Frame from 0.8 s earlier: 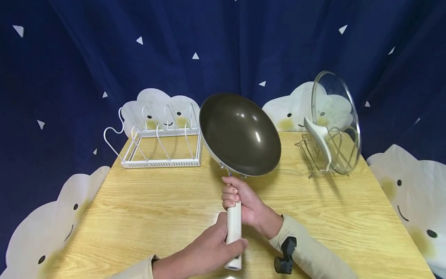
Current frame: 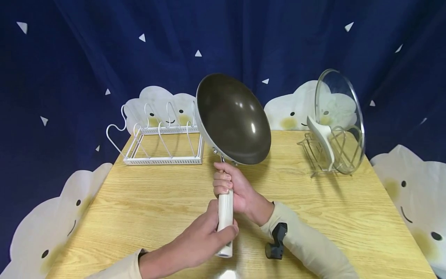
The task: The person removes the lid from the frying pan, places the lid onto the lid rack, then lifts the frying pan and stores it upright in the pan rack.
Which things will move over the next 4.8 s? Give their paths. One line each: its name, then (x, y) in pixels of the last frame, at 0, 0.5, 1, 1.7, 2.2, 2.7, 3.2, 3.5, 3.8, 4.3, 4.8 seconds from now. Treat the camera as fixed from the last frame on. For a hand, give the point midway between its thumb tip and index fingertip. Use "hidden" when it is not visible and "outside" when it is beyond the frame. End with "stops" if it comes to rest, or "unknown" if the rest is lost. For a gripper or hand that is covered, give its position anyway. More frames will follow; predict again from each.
white frying pan with dark interior: (232, 123) (225, 116) (219, 104) (208, 84) (199, 73) (181, 65) (175, 64) (174, 66) (170, 64) (166, 66) (162, 67)
left hand: (235, 222) (227, 215) (221, 204) (207, 185) (199, 181) (190, 175) (184, 171) (181, 171) (177, 169) (175, 170) (176, 173)
right hand: (223, 167) (216, 161) (210, 151) (199, 134) (192, 126) (179, 120) (173, 117) (170, 117) (167, 117) (164, 119) (163, 121)

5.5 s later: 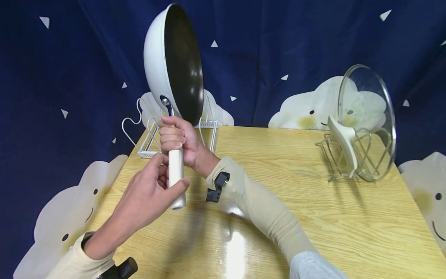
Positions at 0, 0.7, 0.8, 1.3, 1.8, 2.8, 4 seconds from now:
white frying pan with dark interior: (174, 70) (177, 77) (178, 78) (180, 82) (182, 86) (187, 92) (189, 104)
left hand: (183, 174) (185, 176) (186, 176) (189, 178) (191, 180) (192, 181) (196, 186)
right hand: (173, 123) (176, 126) (176, 126) (178, 129) (181, 131) (186, 135) (189, 144)

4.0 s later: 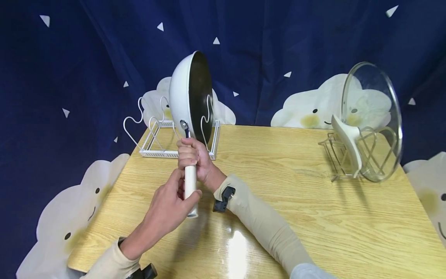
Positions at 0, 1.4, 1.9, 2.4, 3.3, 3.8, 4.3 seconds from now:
white frying pan with dark interior: (190, 103) (193, 110) (193, 111) stops
left hand: (198, 186) (200, 190) (201, 194) (200, 196) (203, 200) stops
right hand: (191, 143) (193, 151) (193, 155) (193, 157) (194, 161) (193, 163) (191, 163)

